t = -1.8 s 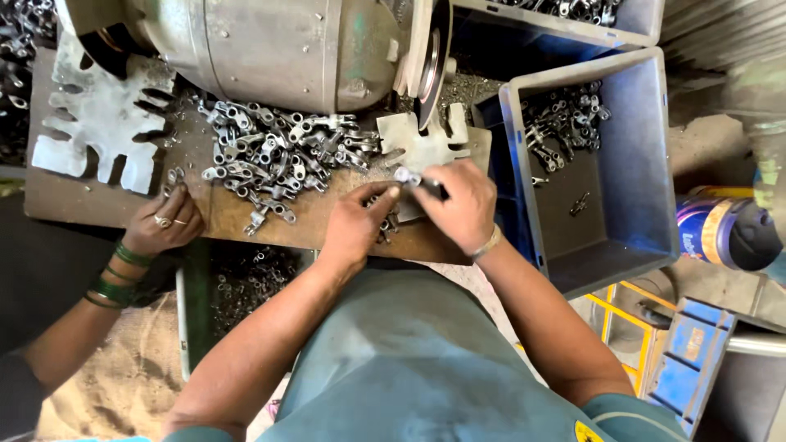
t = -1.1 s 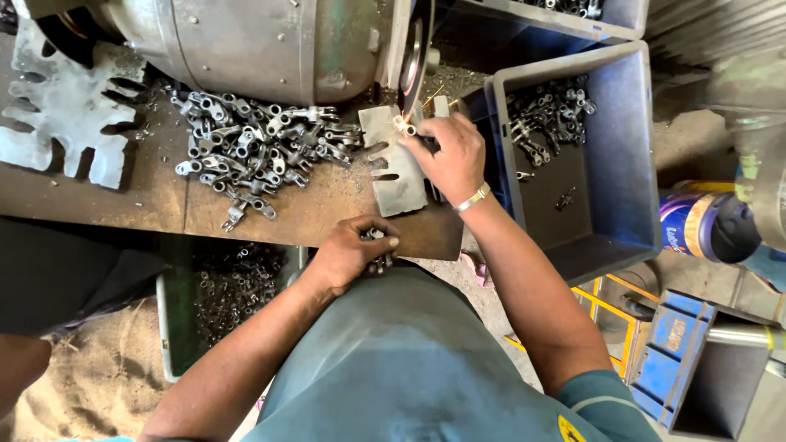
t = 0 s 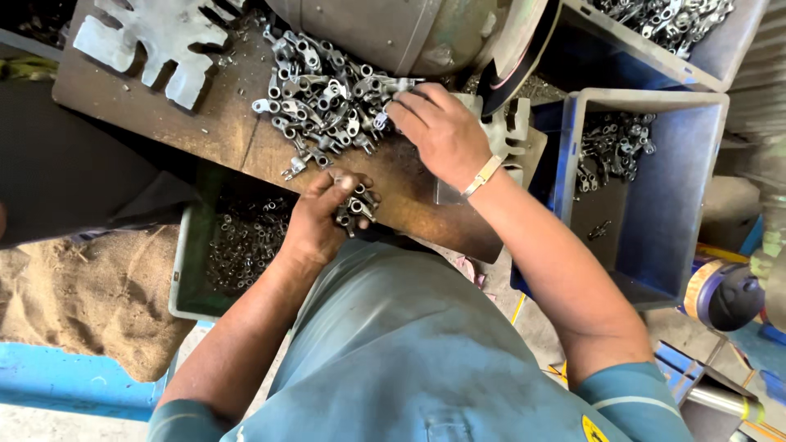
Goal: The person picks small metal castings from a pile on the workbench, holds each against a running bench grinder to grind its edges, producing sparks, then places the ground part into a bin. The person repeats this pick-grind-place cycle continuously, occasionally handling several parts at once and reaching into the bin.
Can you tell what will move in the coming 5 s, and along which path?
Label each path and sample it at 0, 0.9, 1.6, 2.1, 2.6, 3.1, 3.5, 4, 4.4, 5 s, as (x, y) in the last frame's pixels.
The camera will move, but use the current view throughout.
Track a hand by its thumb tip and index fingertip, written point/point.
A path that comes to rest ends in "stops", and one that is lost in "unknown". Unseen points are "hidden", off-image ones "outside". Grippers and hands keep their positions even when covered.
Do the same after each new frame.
handful of metal castings: (355, 207) (364, 171) (420, 203) (414, 241) (414, 195) (367, 214) (381, 194) (414, 200) (401, 230) (420, 214)
small metal rocker casting: (386, 118) (403, 160) (478, 153) (490, 119) (446, 189) hidden hidden hidden hidden hidden
small metal rocker casting: hidden hidden hidden hidden hidden hidden (435, 161) (453, 165) (490, 123) (473, 195)
left hand: (351, 177)/(354, 180) (391, 169)/(391, 143) (449, 201)/(447, 192) (433, 216)/(433, 220) (441, 200)/(432, 189) (359, 178)/(374, 184) (409, 192)/(406, 169) (432, 179)/(435, 174) (421, 203)/(419, 208) (445, 217)/(448, 192)
right hand: (402, 113)/(379, 93) (423, 165)/(425, 146) (465, 153)/(489, 144) (469, 113)/(501, 107) (458, 209)/(462, 201) (399, 136)/(414, 111) (432, 166)/(455, 121) (456, 169)/(472, 161) (468, 115)/(504, 113) (475, 210)/(485, 206)

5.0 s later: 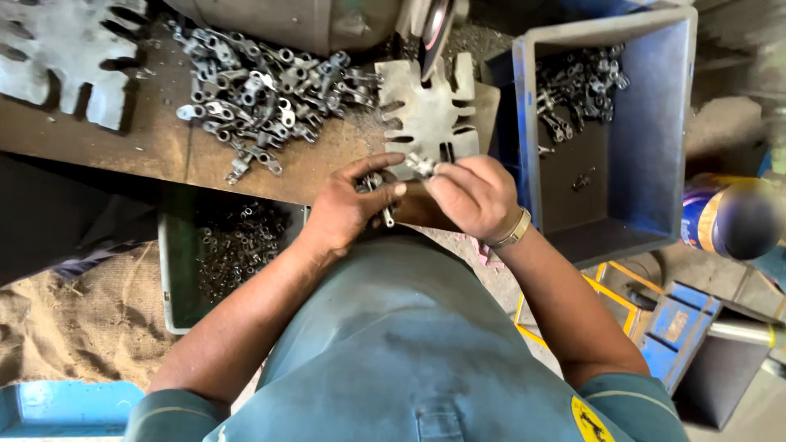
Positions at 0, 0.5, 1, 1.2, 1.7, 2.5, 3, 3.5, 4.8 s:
handful of metal castings: (376, 194) (416, 200) hidden hidden hidden hidden hidden hidden hidden
small metal rocker casting: (420, 165) (443, 182) hidden hidden hidden hidden hidden hidden hidden
small metal rocker casting: hidden hidden hidden hidden hidden (423, 144) (426, 82) (447, 120) hidden
left hand: (401, 193)/(402, 166) (433, 167)/(440, 173) unknown
right hand: (425, 180)/(433, 174) (451, 201)/(470, 190) (495, 221)/(502, 215) (498, 217)/(503, 211) (431, 205)/(443, 204) (416, 148)/(432, 132) (406, 79)/(435, 70) (436, 127)/(461, 127) (399, 81)/(433, 72)

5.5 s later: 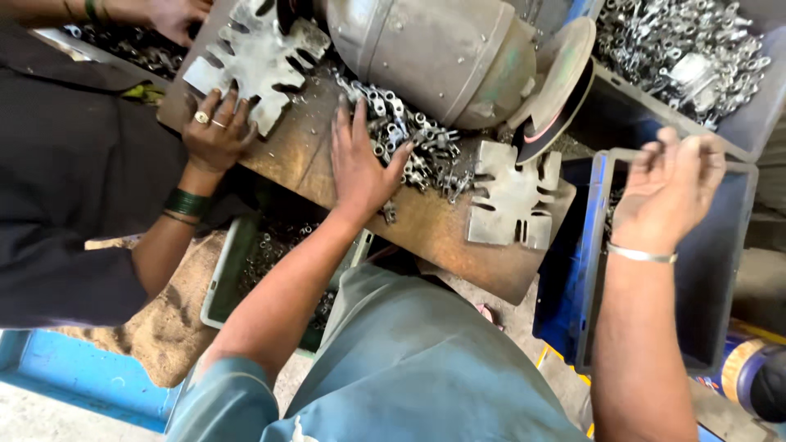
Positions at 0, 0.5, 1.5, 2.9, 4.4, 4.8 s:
left hand: (410, 135)/(351, 83) (376, 141)/(372, 123) (468, 224)/(467, 218) (391, 218)/(384, 190) (439, 230)/(437, 209) (453, 229)/(449, 202)
right hand: (677, 139)/(688, 135) (456, 235)/(478, 205) (504, 208)/(519, 201) (508, 177)/(534, 176) (506, 177)/(531, 176) (500, 179)/(525, 181)

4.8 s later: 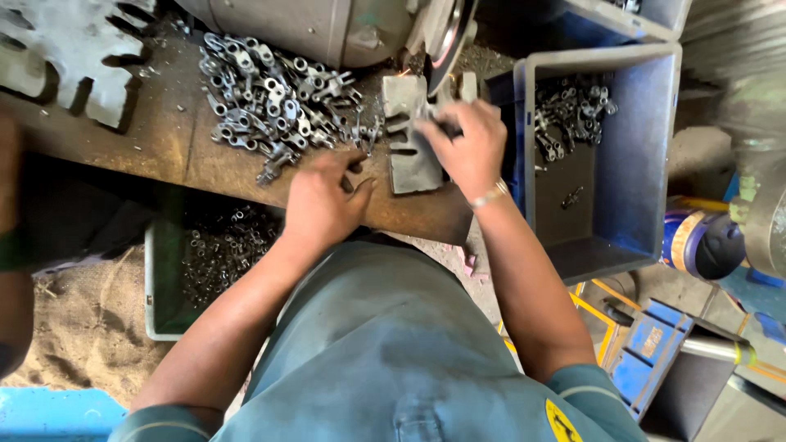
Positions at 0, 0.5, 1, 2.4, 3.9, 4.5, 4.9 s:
small metal rocker casting: (429, 114) (466, 145) hidden hidden hidden hidden hidden
small metal rocker casting: hidden hidden hidden hidden (385, 178) (427, 143) (441, 106)
handful of metal castings: hidden hidden (369, 169) (359, 192) (364, 177) (338, 209) (363, 236)
left hand: (373, 181)/(363, 152) (383, 138)/(386, 123) (393, 171)/(385, 145) (383, 191)/(376, 164) (381, 185)/(381, 165) (360, 214)/(356, 193) (384, 240)/(382, 225)
right hand: (409, 114)/(436, 111) (464, 141)/(474, 129) (410, 187)/(420, 163) (407, 190)/(414, 186) (390, 189)/(393, 165) (415, 152)/(435, 136) (420, 93)/(454, 86)

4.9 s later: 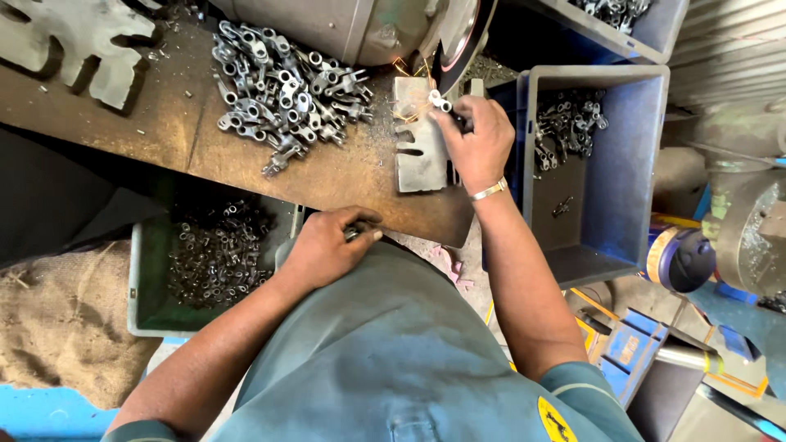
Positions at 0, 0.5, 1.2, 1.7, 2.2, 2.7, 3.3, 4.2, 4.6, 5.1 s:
small metal rocker casting: (440, 102) (385, 181) hidden hidden hidden hidden hidden hidden hidden hidden
small metal rocker casting: (280, 157) (280, 157) (275, 171) (426, 137) (435, 100) (375, 175) hidden hidden hidden hidden
small metal rocker casting: hidden hidden hidden hidden hidden hidden hidden (270, 134) (365, 189) (438, 119)
handful of metal castings: (355, 230) (344, 204) (242, 215) (357, 190) (356, 211) (339, 183) (303, 178) (243, 169) (326, 214) (348, 228)
left hand: (376, 234)/(374, 219) (369, 205)/(363, 189) (268, 193)/(257, 175) (385, 184)/(384, 177) (383, 219)/(378, 214) (370, 181)/(367, 164) (246, 138)/(236, 112) (264, 153)/(259, 137) (352, 175)/(358, 193) (375, 218)/(377, 219)
right hand: (420, 88)/(453, 83) (390, 184)/(402, 180) (276, 178)/(252, 155) (408, 143)/(432, 129) (417, 97)/(451, 93) (391, 193)/(390, 184) (353, 201)/(359, 190) (361, 194)/(368, 188) (366, 194)/(375, 172) (417, 119)/(449, 106)

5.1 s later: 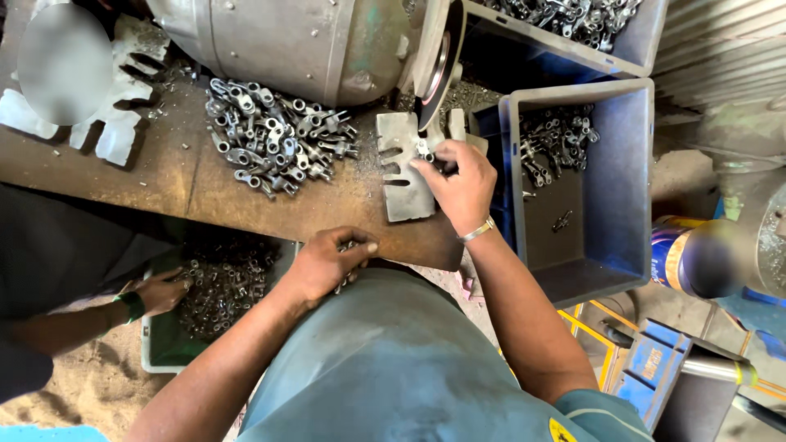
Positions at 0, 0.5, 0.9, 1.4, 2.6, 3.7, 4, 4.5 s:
small metal rocker casting: (425, 152) (418, 130) (398, 187) hidden hidden hidden hidden hidden
small metal rocker casting: hidden hidden hidden hidden hidden (421, 129) (424, 139) (335, 198)
handful of metal castings: (348, 260) (343, 263) (353, 219) (291, 226) hidden (360, 236) (356, 232) (317, 205)
left hand: (373, 248)/(376, 249) (369, 249)/(369, 247) (383, 225)/(377, 208) (281, 197)/(286, 191) (409, 185)/(405, 181) (382, 231)/(379, 235) (383, 228)/(378, 226) (343, 201)/(345, 196)
right hand: (404, 154)/(434, 139) (399, 131)/(430, 123) (407, 202)/(413, 198) (389, 215)/(392, 211) (400, 224)/(397, 198) (397, 125)/(431, 117) (400, 143)/(430, 139) (360, 217)/(366, 198)

